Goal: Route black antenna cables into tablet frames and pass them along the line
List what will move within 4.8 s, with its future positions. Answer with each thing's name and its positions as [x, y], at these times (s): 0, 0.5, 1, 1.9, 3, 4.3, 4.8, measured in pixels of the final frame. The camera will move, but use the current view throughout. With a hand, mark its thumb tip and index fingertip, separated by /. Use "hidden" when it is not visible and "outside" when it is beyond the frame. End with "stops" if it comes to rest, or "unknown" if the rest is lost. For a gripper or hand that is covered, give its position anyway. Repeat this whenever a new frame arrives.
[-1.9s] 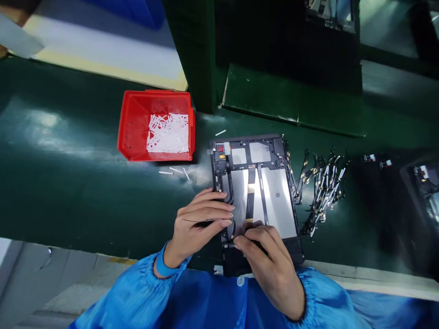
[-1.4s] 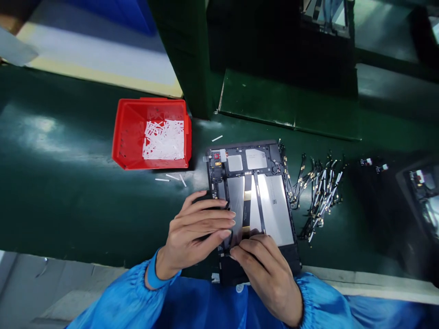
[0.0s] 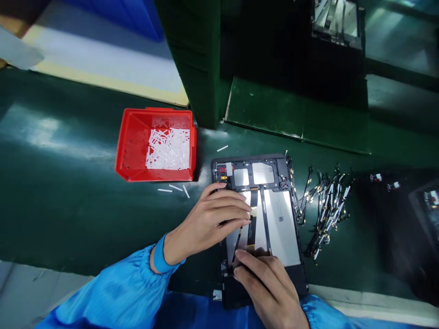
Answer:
black tablet frame with silver panel: [259, 228] [259, 228] [259, 228] [259, 228] [259, 228] [260, 238] [307, 208]
black antenna cable: [239, 235] [240, 233] [241, 233] [241, 230] [241, 235] [242, 243] [242, 243]
left hand: [247, 220]/[253, 222] [246, 220]/[253, 220] [246, 220]/[250, 221] [248, 220]/[246, 208] [236, 218]/[248, 205] [227, 262]/[218, 231] [271, 232]/[268, 198]
right hand: [247, 280]/[235, 273] [247, 275]/[235, 271] [247, 274]/[235, 268] [244, 277]/[233, 267] outside/[238, 248] [301, 283]/[304, 252] [385, 261]/[364, 215]

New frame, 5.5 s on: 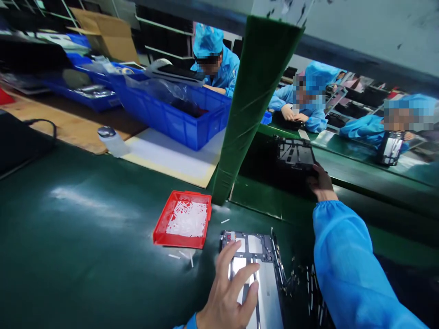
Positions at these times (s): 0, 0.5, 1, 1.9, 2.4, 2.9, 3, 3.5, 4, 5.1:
black antenna cable: hidden hidden hidden outside outside [253, 306] [254, 304] [244, 306] [238, 302] outside
left hand: [245, 282]/[255, 267] [249, 282]/[262, 275] [255, 288]/[268, 286] outside outside outside outside outside outside/[221, 321] outside/[218, 325]
right hand: [315, 162]/[312, 162] [312, 178]/[314, 177] [321, 304]/[327, 320] outside outside outside outside outside outside outside

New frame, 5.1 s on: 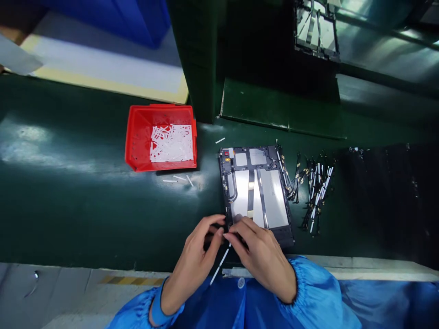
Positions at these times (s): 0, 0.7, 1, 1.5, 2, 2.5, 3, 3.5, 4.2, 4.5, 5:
black antenna cable: [223, 259] [250, 250] [231, 257] [233, 226] [239, 216] [240, 212] [240, 211] [242, 203] [241, 200] stops
white adhesive backing strip: [219, 266] [251, 253] [229, 263] [175, 135] hidden hidden hidden hidden hidden hidden hidden
left hand: [222, 232]/[225, 221] [241, 245]/[239, 247] [228, 243]/[231, 225] [226, 230]/[231, 228] [236, 208]/[241, 205] [238, 207]/[242, 205] [236, 203]/[243, 202] [247, 191]/[251, 191] stops
right hand: [230, 235]/[229, 235] [239, 243]/[237, 236] [240, 245]/[239, 244] [172, 130]/[177, 142] [260, 228]/[244, 215] [251, 230]/[243, 228] [248, 233]/[240, 228] stops

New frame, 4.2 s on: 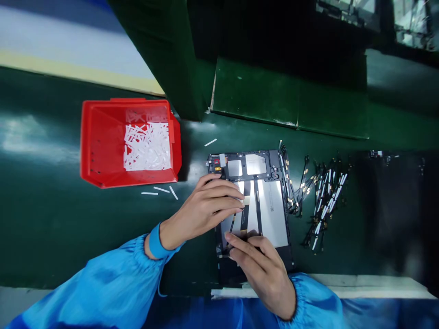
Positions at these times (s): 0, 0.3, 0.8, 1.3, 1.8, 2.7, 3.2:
black tablet frame with silver panel: [250, 213] [250, 213] [250, 213] [250, 213] [250, 213] [248, 214] [242, 220]
black antenna cable: [233, 222] [234, 221] [234, 221] [235, 212] [237, 221] [238, 227] [238, 227]
left hand: [238, 208]/[246, 208] [238, 209]/[245, 209] [239, 209]/[245, 209] [224, 243]/[236, 219] [226, 207]/[242, 190] [217, 250]/[214, 227] [206, 250]/[190, 222]
right hand: [237, 257]/[229, 252] [237, 258]/[229, 252] [237, 257]/[229, 252] [238, 258]/[228, 250] [239, 292]/[236, 236] [292, 249]/[295, 220] [297, 264]/[295, 220]

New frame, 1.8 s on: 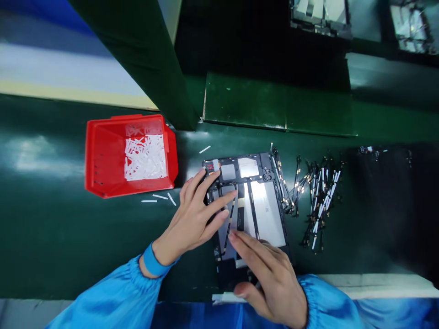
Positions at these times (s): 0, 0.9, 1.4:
black tablet frame with silver panel: [247, 216] [245, 218] [240, 224]
left hand: [222, 210]/[236, 193] [215, 253]/[212, 231] [204, 254]/[188, 227]
right hand: [233, 291]/[231, 238] [288, 248]/[291, 220] [291, 263]/[289, 219]

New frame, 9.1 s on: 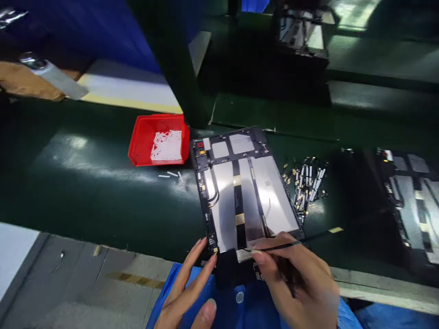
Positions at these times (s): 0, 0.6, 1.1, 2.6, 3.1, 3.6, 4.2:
black antenna cable: [295, 242] [278, 239] [241, 205] [201, 273] [208, 271] [192, 302] [196, 292]
left hand: [207, 287]/[213, 258] [179, 271]/[191, 283] [207, 245]/[206, 251] [205, 249]/[206, 256] unknown
right hand: [255, 254]/[255, 260] [249, 253]/[244, 253] [231, 238]/[229, 248] [213, 259]/[205, 256] [207, 277]/[203, 270] [195, 298]/[191, 297] [161, 164]/[166, 144]

